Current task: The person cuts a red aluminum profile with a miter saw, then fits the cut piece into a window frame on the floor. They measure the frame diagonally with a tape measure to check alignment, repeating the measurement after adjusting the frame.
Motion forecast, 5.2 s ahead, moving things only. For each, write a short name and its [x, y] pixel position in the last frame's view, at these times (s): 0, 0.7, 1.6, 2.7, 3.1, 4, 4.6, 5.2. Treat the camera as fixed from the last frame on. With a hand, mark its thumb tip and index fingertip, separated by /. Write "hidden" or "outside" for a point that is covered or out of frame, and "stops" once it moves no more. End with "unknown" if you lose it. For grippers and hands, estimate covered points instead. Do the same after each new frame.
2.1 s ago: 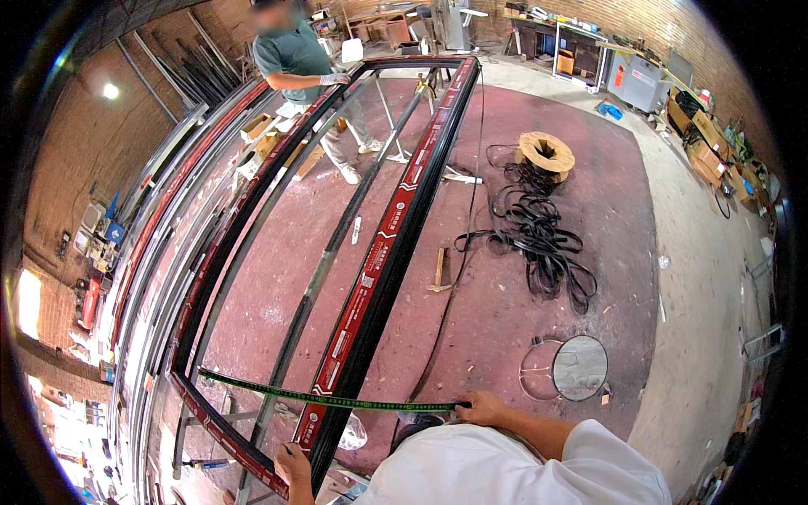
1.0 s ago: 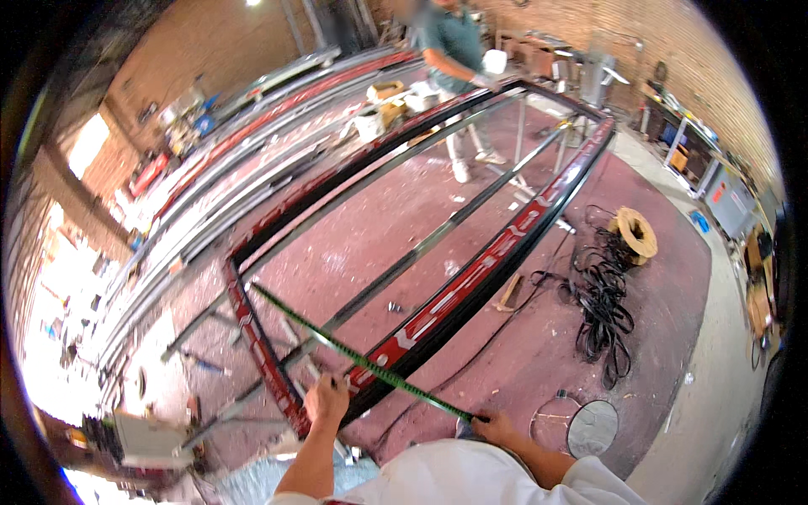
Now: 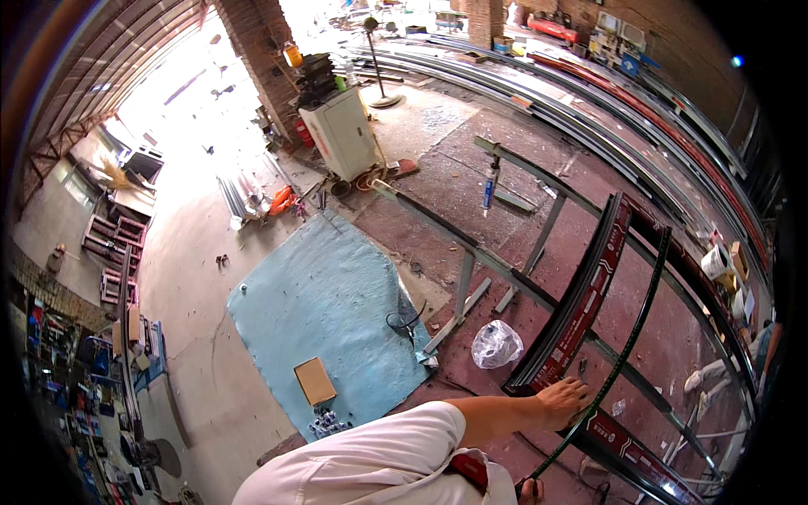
green tape measure: [619, 366] [612, 342] [611, 351] [576, 384] [573, 388] stops
left hand: [575, 415]/[588, 399] [578, 422]/[590, 405] [570, 416]/[578, 403] [563, 421]/[579, 400] [563, 420]/[580, 401] [559, 416]/[579, 395] stops
right hand: [525, 477]/[524, 476] [527, 460]/[528, 455] [523, 465]/[524, 462] [513, 493]/[506, 499] [510, 496]/[503, 499] [509, 492]/[502, 495] stops

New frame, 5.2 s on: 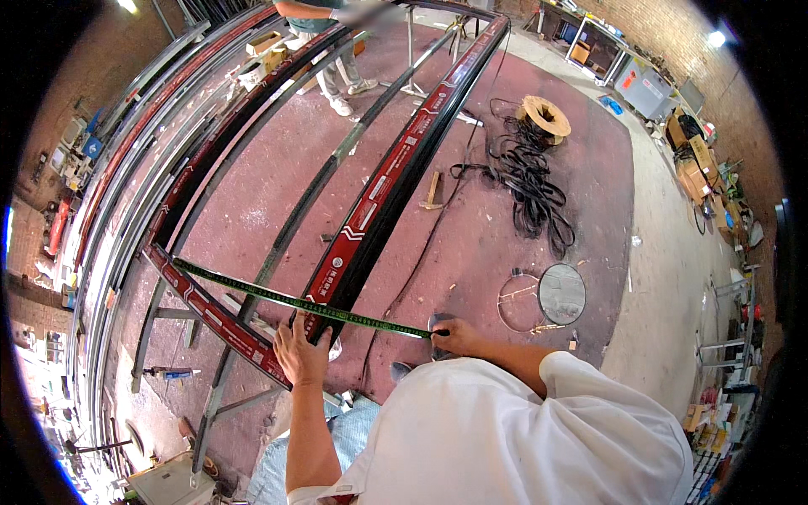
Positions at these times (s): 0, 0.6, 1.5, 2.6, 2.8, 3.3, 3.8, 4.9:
green tape measure: [311, 307] [306, 307] [300, 301] [339, 474] [365, 489] [342, 487] [315, 491] outside
left hand: [327, 333]/[299, 309] [327, 333]/[298, 311] [326, 330]/[303, 312] [363, 440]/[375, 437] [380, 449]/[390, 441] [372, 479]/[383, 471] outside outside
right hand: [433, 339]/[437, 340] [430, 340]/[432, 340] [430, 338]/[438, 342] [396, 379]/[395, 377] [398, 389]/[395, 388] [380, 407]/[377, 405] [356, 443]/[355, 439] outside

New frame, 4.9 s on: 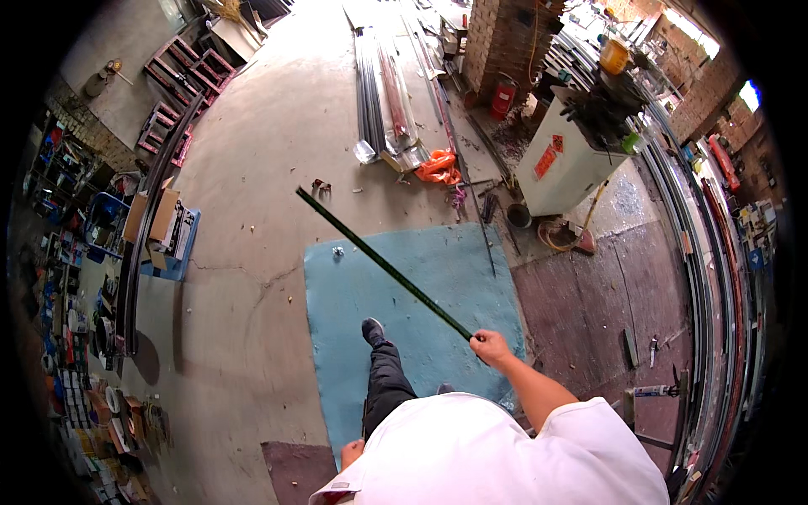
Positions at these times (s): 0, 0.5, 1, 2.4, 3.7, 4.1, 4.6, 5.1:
green tape measure: [389, 268] [360, 214] [321, 180] [264, 72] [296, 33] [296, 12] [323, 23] [340, 14]
left hand: [361, 439]/[362, 444] [253, 295]/[258, 299] [262, 281]/[266, 290] [210, 130]/[210, 133] [239, 68]/[239, 71] [256, 40]/[255, 43] [274, 20]/[274, 22] [293, 14]/[292, 16]
right hand: [472, 339]/[473, 341] [420, 277]/[421, 281] [372, 203]/[378, 206] [276, 85]/[279, 89] [293, 43]/[295, 46] [301, 22]/[302, 25] [304, 30]/[304, 33] [326, 20]/[328, 22]

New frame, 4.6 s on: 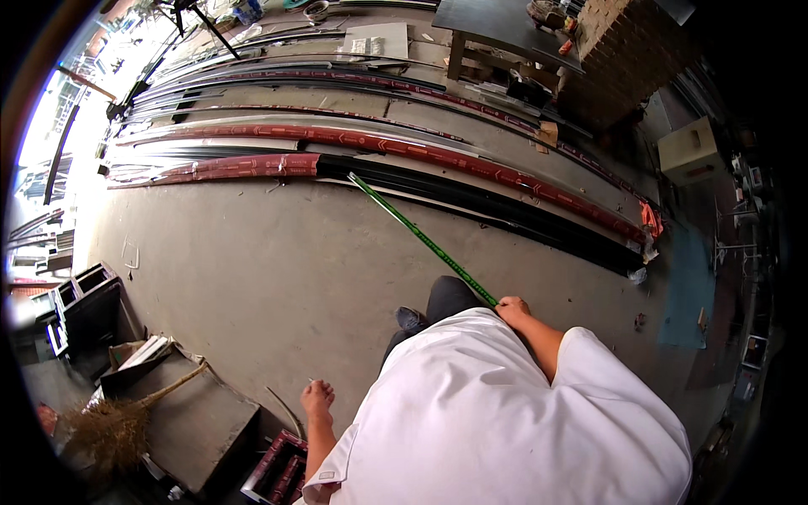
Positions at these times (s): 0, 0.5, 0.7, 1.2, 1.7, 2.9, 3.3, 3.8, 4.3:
green tape measure: [429, 244] [355, 183] [310, 146] [318, 124] [327, 147] [298, 155] [297, 153] [300, 156] [302, 158]
left hand: [317, 380]/[323, 383] [311, 317]/[317, 323] [291, 298]/[298, 302] [242, 221]/[250, 229] [218, 201]/[224, 208] [236, 264]/[241, 263] [233, 263]/[240, 260] [234, 270]/[240, 261] [225, 253]/[235, 238]
right hand: [497, 306]/[499, 306] [429, 231]/[432, 231] [391, 172]/[395, 173] [372, 172]/[378, 176] [368, 213]/[374, 215] [345, 202]/[354, 207] [345, 202]/[352, 206] [352, 204]/[361, 207] [360, 203]/[368, 204]

